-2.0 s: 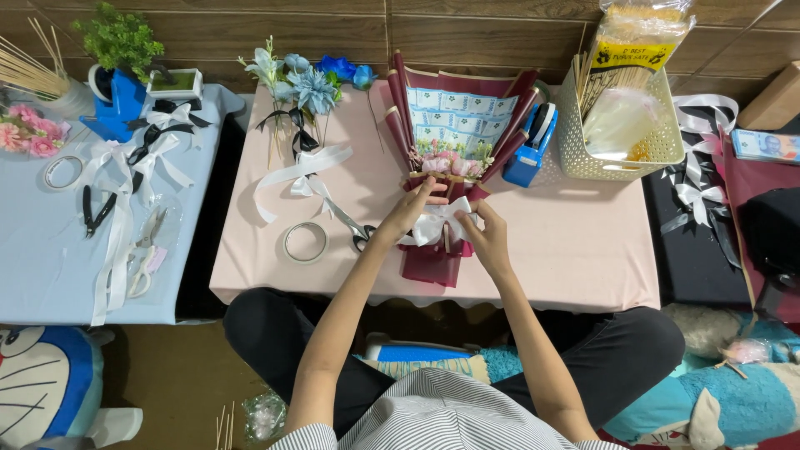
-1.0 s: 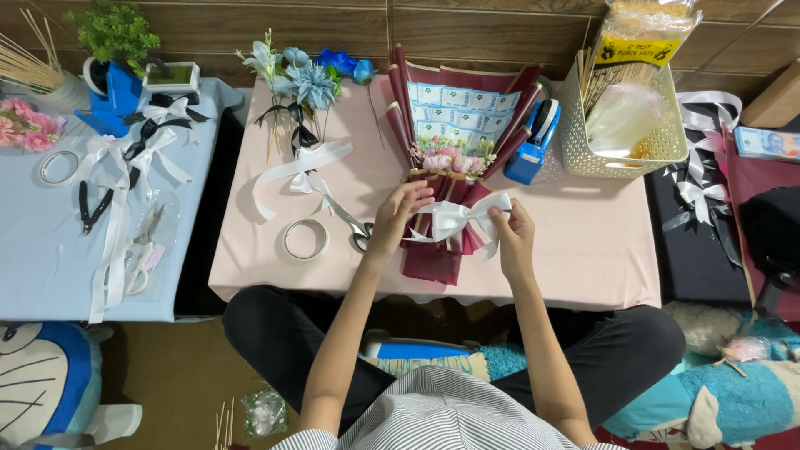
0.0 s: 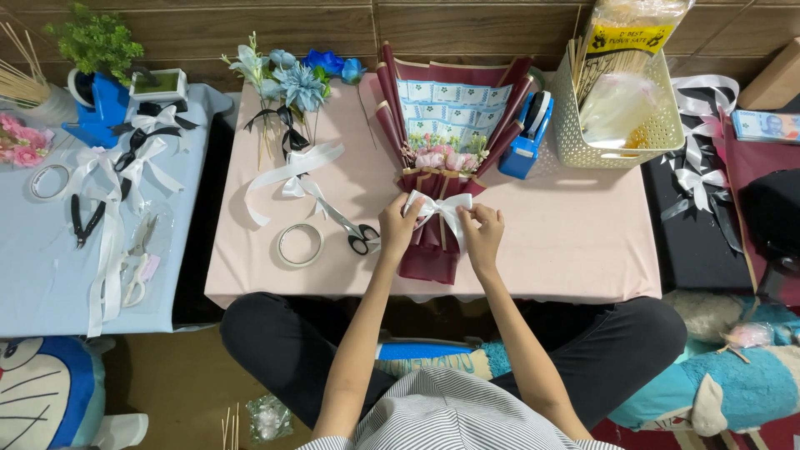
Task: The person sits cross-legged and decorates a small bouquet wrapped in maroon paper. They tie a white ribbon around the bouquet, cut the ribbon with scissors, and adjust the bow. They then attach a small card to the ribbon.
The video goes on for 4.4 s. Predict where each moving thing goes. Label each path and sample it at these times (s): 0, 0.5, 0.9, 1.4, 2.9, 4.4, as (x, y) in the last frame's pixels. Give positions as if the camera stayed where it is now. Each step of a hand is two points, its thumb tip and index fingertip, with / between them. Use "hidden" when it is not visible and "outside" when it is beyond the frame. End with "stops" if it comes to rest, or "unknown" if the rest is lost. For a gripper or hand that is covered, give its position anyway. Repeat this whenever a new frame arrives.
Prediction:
left hand: (423, 197)/(420, 207) (416, 195)/(413, 199) (420, 195)/(418, 199) (419, 197)/(417, 202) (434, 204)/(434, 203) (400, 233)/(392, 219)
right hand: (458, 206)/(462, 212) (455, 207)/(458, 211) (456, 208)/(460, 215) (456, 208)/(461, 213) (443, 206)/(446, 206) (454, 233)/(471, 223)

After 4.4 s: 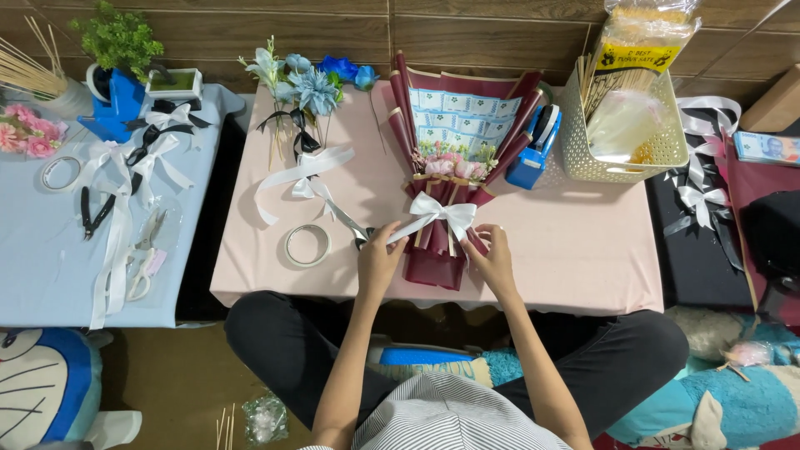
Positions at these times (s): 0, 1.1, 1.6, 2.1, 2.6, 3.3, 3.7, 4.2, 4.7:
white satin ribbon bow: (442, 212) (418, 213) stops
maroon-wrapped bouquet: (454, 159) (454, 159) (454, 159) (454, 159) (454, 159) (442, 155) (436, 155) (408, 155) (414, 159)
roll of white tape: (306, 245) (305, 243) (354, 222) (340, 219) stops
left hand: (407, 237)/(400, 223) (325, 250)/(292, 224) (370, 236)/(340, 206) (357, 228)/(342, 205) (360, 224)/(339, 205) (355, 222)/(333, 204) (353, 223)/(330, 205) (345, 224)/(333, 210) (346, 223)/(337, 210)
right hand: (460, 240)/(477, 230) (512, 225)/(510, 217) (473, 227)/(470, 218) (503, 195)/(499, 184) (473, 203)/(473, 209) (436, 219)/(464, 203) (427, 226)/(467, 193) (413, 220)/(449, 184) (482, 162)/(488, 154)

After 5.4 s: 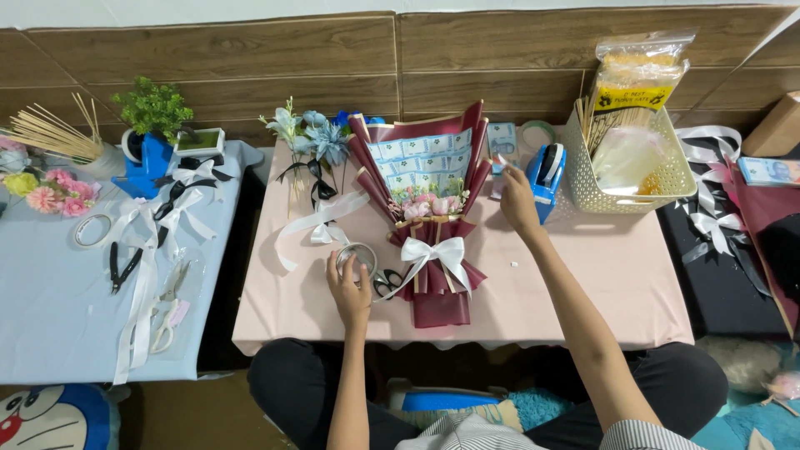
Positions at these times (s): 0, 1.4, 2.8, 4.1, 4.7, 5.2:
roll of white tape: (358, 261) (410, 278) (455, 301) (449, 302) (437, 293) (433, 294)
small white card: (502, 162) (505, 284) stops
left hand: (363, 265)/(353, 254) (389, 280)/(397, 267) (444, 316)/(438, 301) (461, 321)/(455, 307) (450, 308)/(448, 299) (454, 309)/(457, 301)
right hand: (504, 185)/(500, 172) (448, 302)/(426, 298) (467, 302)/(461, 283) (474, 295)/(468, 284) (466, 310)/(462, 289) (465, 307)/(464, 295)

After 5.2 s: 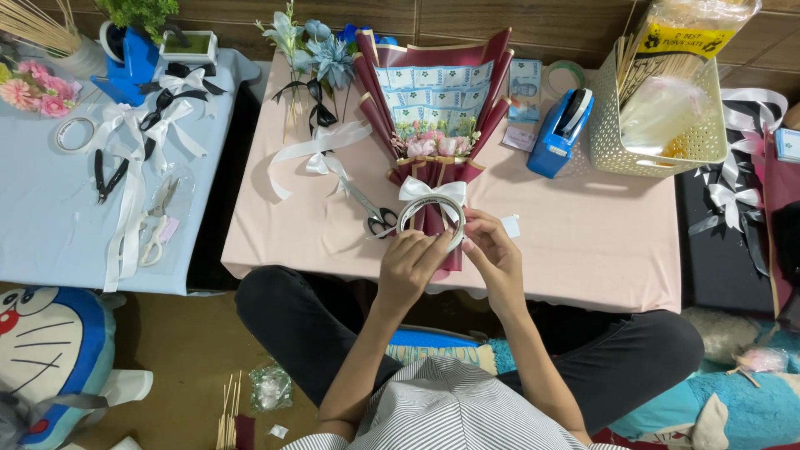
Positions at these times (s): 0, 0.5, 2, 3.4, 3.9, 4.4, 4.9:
roll of white tape: (431, 224) (429, 220) (424, 218) (401, 244) (302, 246) (325, 242) (357, 241)
black-handled scissors: (372, 211) (372, 211) (372, 211) (372, 211) (368, 213) (366, 204) (459, 183)
left hand: (452, 241)/(456, 233) (449, 237)/(451, 229) (439, 238)/(437, 230) (407, 249)/(402, 220) (310, 253)/(292, 230) (332, 255)/(312, 224) (365, 258)/(352, 222)
right hand: (463, 241)/(464, 229) (453, 241)/(461, 212) (459, 235)/(456, 230) (413, 229)/(404, 228) (381, 207)/(384, 206) (381, 215)/(389, 206) (466, 199)/(450, 210)

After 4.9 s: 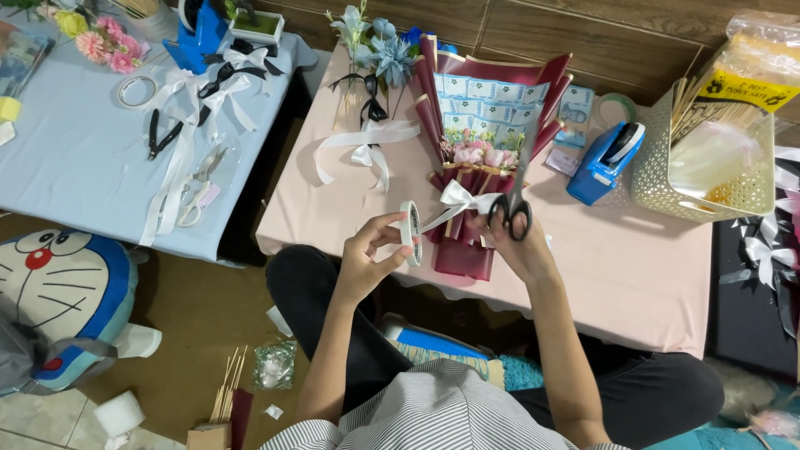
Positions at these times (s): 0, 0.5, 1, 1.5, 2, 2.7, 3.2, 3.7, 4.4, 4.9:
roll of white tape: (410, 233) (471, 244) (476, 245) (476, 246) (435, 223) (363, 211) (396, 216) (388, 201) (381, 207) (381, 207)
black-handled scissors: (515, 194) (533, 252) (535, 252) (540, 253) (523, 216) (405, 184) (416, 191) stops
left hand: (416, 250)/(408, 214) (473, 257)/(481, 221) (479, 263)/(489, 226) (477, 265)/(488, 231) (432, 244)/(415, 183) (369, 228)/(350, 185) (397, 233)/(384, 191) (399, 223)/(399, 182) (426, 228)/(425, 197) (442, 239)/(442, 207)
right hand: (518, 211)/(499, 219) (552, 286)/(564, 257) (554, 277)/(573, 260) (556, 271)/(571, 259) (521, 244)/(525, 218) (413, 195)/(417, 194) (391, 195)/(389, 189) (432, 191)/(434, 186) (561, 241)/(579, 226) (551, 253)/(585, 221)

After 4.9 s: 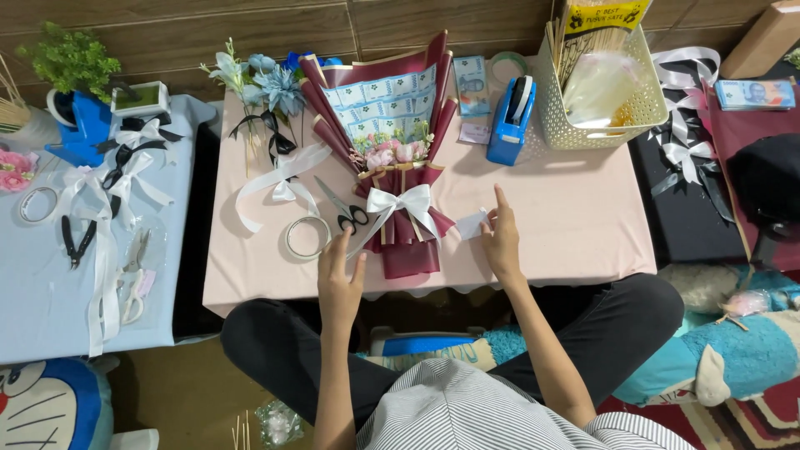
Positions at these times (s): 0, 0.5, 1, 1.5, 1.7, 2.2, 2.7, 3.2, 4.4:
small white card: (472, 225) (437, 243) (421, 244) (418, 242) (417, 240) (415, 240) (414, 238) (407, 240) (404, 231)
left hand: (364, 255)/(350, 226) (437, 240)/(435, 253) (419, 253)/(426, 252) (412, 249)/(423, 254) (408, 249)/(421, 260) (408, 250)/(419, 263) (406, 254)/(411, 242) (406, 243)/(407, 238) (404, 236)/(404, 232)
right hand: (483, 226)/(499, 187) (455, 242)/(489, 196) (426, 249)/(430, 254) (423, 247)/(429, 253) (421, 246)/(428, 253) (418, 245)/(424, 251) (413, 243)/(429, 248) (411, 238)/(419, 207) (412, 232)/(414, 233)

